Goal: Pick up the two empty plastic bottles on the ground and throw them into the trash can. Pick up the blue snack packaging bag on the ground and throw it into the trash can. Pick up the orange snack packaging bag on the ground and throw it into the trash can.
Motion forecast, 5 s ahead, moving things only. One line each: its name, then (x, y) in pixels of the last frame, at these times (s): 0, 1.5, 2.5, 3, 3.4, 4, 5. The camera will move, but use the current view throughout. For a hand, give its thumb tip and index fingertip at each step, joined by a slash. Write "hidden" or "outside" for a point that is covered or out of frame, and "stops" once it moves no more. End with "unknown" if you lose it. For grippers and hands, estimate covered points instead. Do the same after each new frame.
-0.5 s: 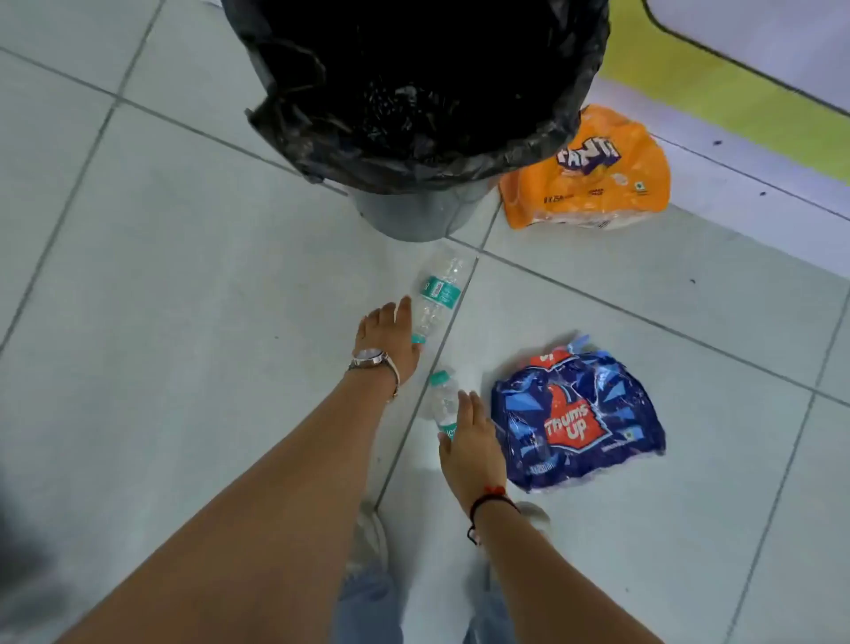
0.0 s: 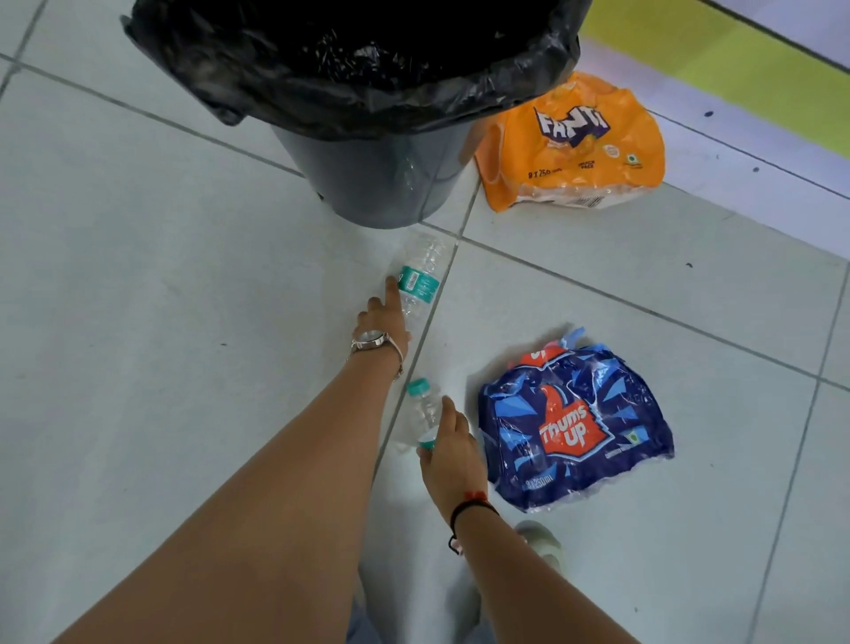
clear plastic bottle with teal label: (417, 285) outside (360, 81) (360, 81) (360, 81) (360, 81) hidden
clear plastic bottle with teal label: (426, 425) outside (433, 103) (433, 103) (433, 103) (433, 103) hidden
blue Thums Up packaging bag: (572, 422) (572, 422) (572, 422) (577, 422) (600, 385) outside outside
left hand: (406, 334)/(388, 274) outside (598, 299)/(577, 221) (546, 94)/outside (441, 69)/(400, 60) outside/(256, 50) outside
right hand: (422, 445)/(445, 393) outside (702, 341)/(726, 313) (572, 453)/(627, 491) (584, 436)/(589, 440) outside (603, 144)/(644, 158)

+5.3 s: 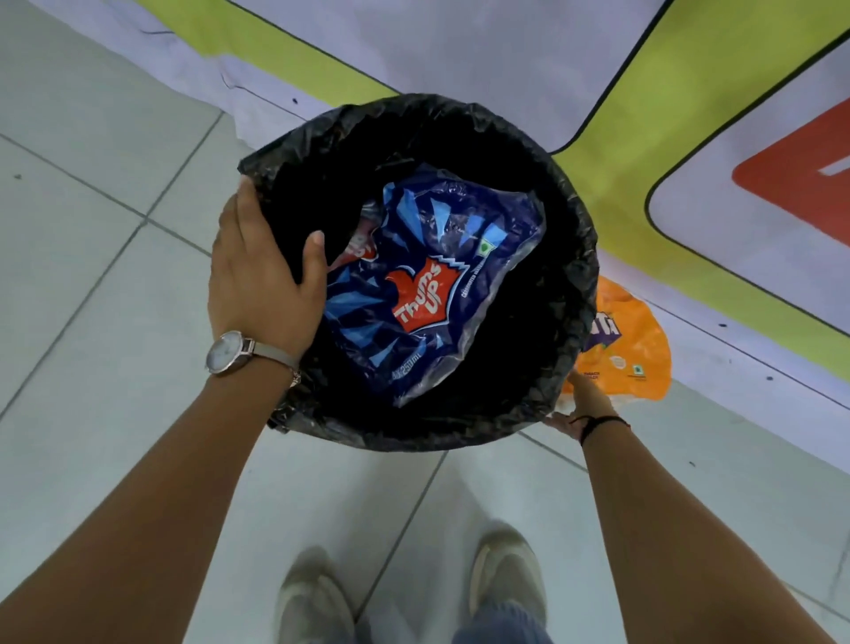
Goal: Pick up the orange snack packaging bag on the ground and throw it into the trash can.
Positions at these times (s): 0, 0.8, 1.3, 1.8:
orange Fanta packaging bag: (615, 341) (531, 294) (434, 238) (419, 284)
left hand: (310, 229)/(240, 173) (295, 289)/(245, 222) (256, 247)/(230, 216) (329, 262)/(288, 203)

